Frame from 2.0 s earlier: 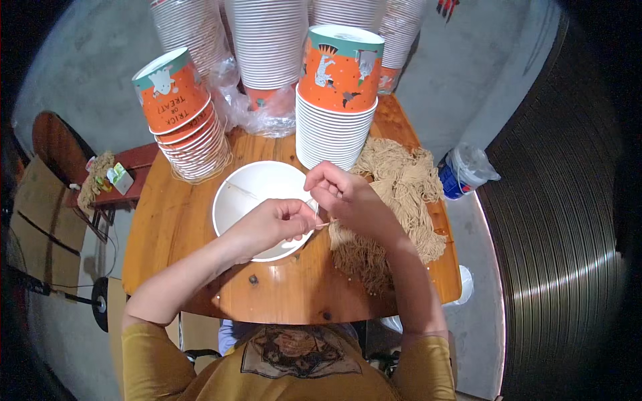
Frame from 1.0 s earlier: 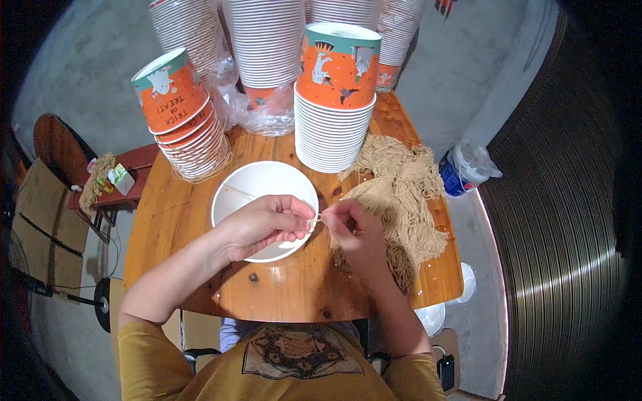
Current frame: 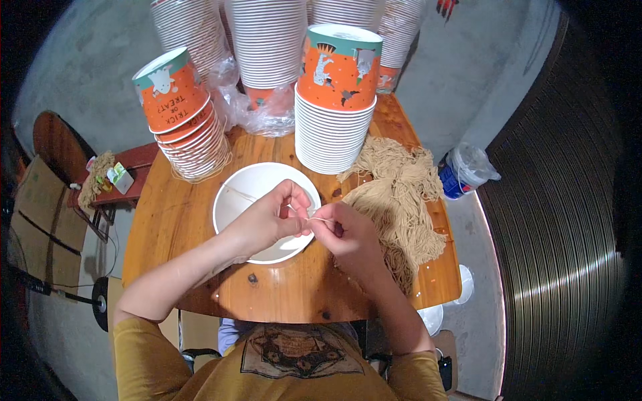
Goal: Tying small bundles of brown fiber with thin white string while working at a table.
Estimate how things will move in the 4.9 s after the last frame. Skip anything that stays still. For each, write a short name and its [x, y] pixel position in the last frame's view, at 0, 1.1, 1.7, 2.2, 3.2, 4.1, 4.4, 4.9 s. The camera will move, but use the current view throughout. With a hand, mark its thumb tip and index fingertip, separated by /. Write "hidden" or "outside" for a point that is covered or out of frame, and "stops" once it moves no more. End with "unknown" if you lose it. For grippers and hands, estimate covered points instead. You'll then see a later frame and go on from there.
orange paper bucket with white inside: [264, 209] [268, 204] [269, 204] [268, 204] [267, 205] [268, 201] [271, 206] [288, 212]
thin beige string: [312, 218] [315, 219] [317, 217] [317, 219] [316, 223] [315, 227] [318, 200] [310, 180]
left hand: [307, 228]/[306, 208] [311, 225]/[307, 211] [313, 221]/[311, 202] [313, 220]/[308, 202] [304, 226]/[306, 211] [299, 228]/[295, 222] [281, 263]/[284, 249] [271, 236]/[264, 234]
right hand: [317, 226]/[322, 222] [318, 226]/[326, 224] [324, 226]/[334, 223] [327, 227]/[328, 221] [325, 228]/[328, 224] [324, 242]/[327, 237] [340, 223]/[336, 212] [285, 219]/[289, 215]

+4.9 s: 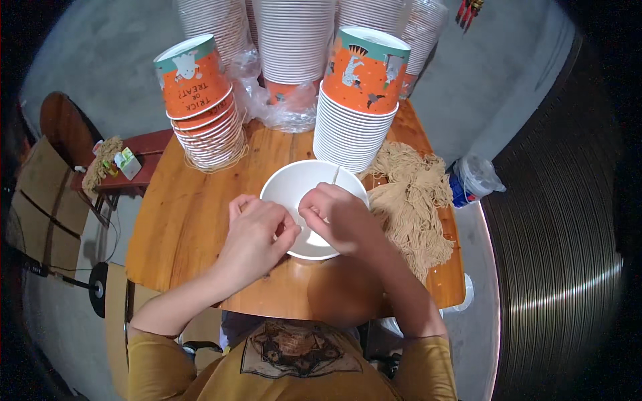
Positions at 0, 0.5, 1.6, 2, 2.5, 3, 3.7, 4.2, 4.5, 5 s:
orange paper bucket with white inside: [313, 209] [310, 208] [183, 50] [195, 76] stops
orange paper bucket with white inside: [366, 71] [366, 71] [366, 71] [366, 71] [366, 71] [366, 71] [366, 71] [366, 71] [370, 66] [389, 15]
thin beige string: hidden hidden hidden hidden hidden [345, 224] [300, 238] hidden hidden hidden
left hand: [292, 231]/[285, 229] [291, 259]/[289, 251] [125, 192]/[131, 184] [174, 195]/[180, 192] [260, 205]/[266, 205] [334, 226]/[336, 212] [287, 241]/[289, 253] [308, 112]/[305, 101] [334, 60]/[330, 59] [342, 6]/outside
right hand: [307, 215]/[311, 211] [318, 205]/[323, 204] [214, 61]/[215, 68] [245, 135]/[248, 130] [394, 205]/[395, 195] [350, 224]/[356, 217] [313, 230]/[316, 224] [429, 111]/[420, 111] [416, 83]/[407, 84] [436, 47]/[427, 47]

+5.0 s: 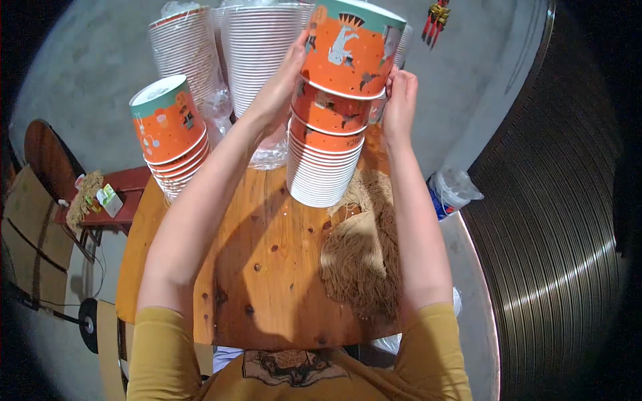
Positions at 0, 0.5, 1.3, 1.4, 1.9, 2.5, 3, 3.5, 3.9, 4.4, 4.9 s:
orange paper bucket with white inside: [351, 50] [304, 189] [251, 243] [252, 245] [260, 243] stops
thin beige string: hidden hidden [297, 260] [291, 271] [300, 291] [287, 289] [280, 269] [281, 269] [280, 269] [281, 264] [293, 262]
left hand: [303, 47]/[310, 33] [229, 173]/[242, 136] [208, 273]/[223, 270] [233, 282]/[247, 269] [280, 295]/[274, 287] [281, 293]/[277, 288] [272, 269]/[276, 256] [274, 269]/[278, 256] [273, 268]/[278, 255] [279, 263]/[275, 263] [285, 244]/[285, 247]
right hand: [400, 75]/[391, 76] [397, 162]/[385, 165] [302, 273]/[302, 278] [298, 280]/[300, 286] [320, 292]/[320, 290] [289, 292]/[288, 290] [289, 269]/[295, 266] [288, 268]/[297, 266] [285, 270]/[294, 266] [284, 268]/[292, 263] [301, 260]/[305, 254]

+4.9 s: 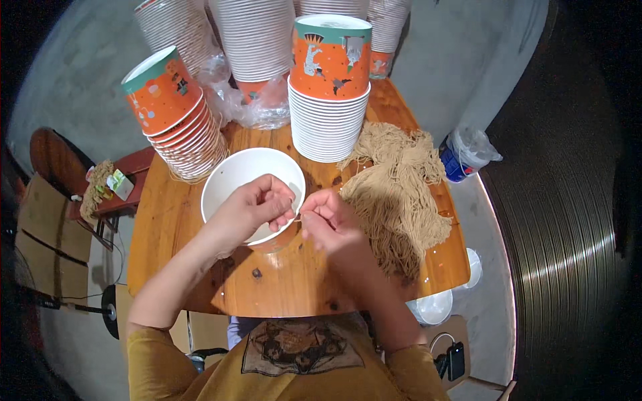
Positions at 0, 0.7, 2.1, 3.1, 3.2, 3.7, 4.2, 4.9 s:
orange paper bucket with white inside: [253, 195] [256, 198] [264, 201] [271, 203] stops
thin beige string: [297, 218] [309, 214] [316, 208] [318, 206] [321, 207] [325, 204] [319, 225] [320, 215]
left hand: [287, 197]/[288, 201] [301, 214]/[302, 220] [303, 213]/[306, 209] [315, 214]/[320, 217] [316, 211]/[320, 215] [318, 212]/[323, 214] [318, 216]/[319, 209] [312, 224]/[318, 198]
right hand: [305, 215]/[309, 208] [322, 189]/[316, 184] [331, 222]/[330, 216] [333, 181]/[322, 178] [340, 189]/[333, 186] [332, 219]/[338, 216] [326, 230]/[326, 231] [329, 212]/[335, 208]

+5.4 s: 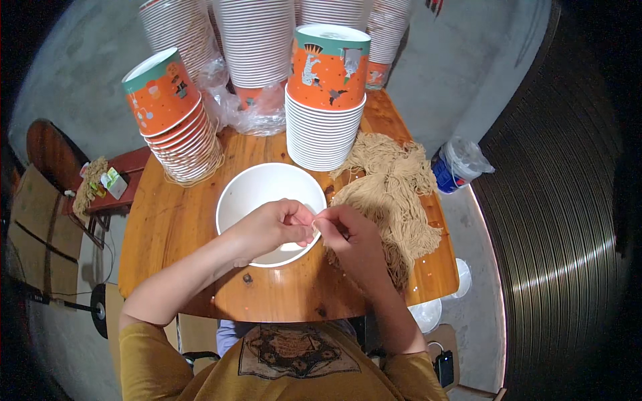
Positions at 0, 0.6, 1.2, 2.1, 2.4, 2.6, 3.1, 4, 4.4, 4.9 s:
left hand: [312, 238]/[312, 227] [305, 223]/[302, 216] [304, 221]/[298, 219] [313, 223]/[310, 204] [312, 221]/[310, 202] [311, 223]/[309, 202] [308, 225]/[309, 210] [303, 228]/[301, 219] [304, 233]/[300, 229] [305, 230]/[300, 227]

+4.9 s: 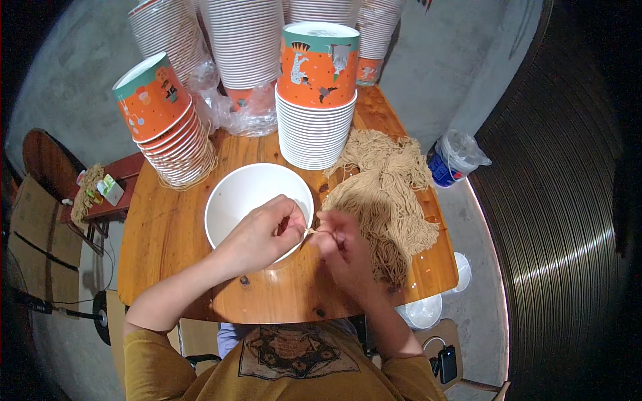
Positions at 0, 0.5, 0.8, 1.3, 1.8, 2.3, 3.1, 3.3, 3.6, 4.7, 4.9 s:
orange paper bucket with white inside: [259, 211] [260, 210] [259, 209] [274, 219] [270, 213] [268, 211] [236, 210] [234, 206] [226, 205] [235, 202] [232, 203]
thin beige string: [311, 231] [314, 237] [315, 238] [282, 243] [268, 230] [273, 218] [299, 189] [286, 188] [275, 203] [293, 192] [287, 197]
left hand: [299, 230]/[295, 227] [299, 230]/[294, 226] [298, 228]/[291, 219] [241, 270]/[251, 262] [257, 243]/[250, 243] [253, 263]/[250, 250] [185, 220]/[191, 211] [181, 203]/[184, 186] [291, 260]/[282, 240] [276, 221]/[268, 206] [267, 237]/[265, 213]
right hand: [321, 234]/[322, 224] [311, 241]/[319, 230] [315, 247]/[321, 238] [296, 235]/[298, 231] [274, 225]/[278, 218] [290, 204]/[294, 202] [337, 173]/[332, 173] [340, 176]/[330, 174] [302, 187]/[292, 180] [302, 225]/[308, 222] [296, 227]/[302, 223]

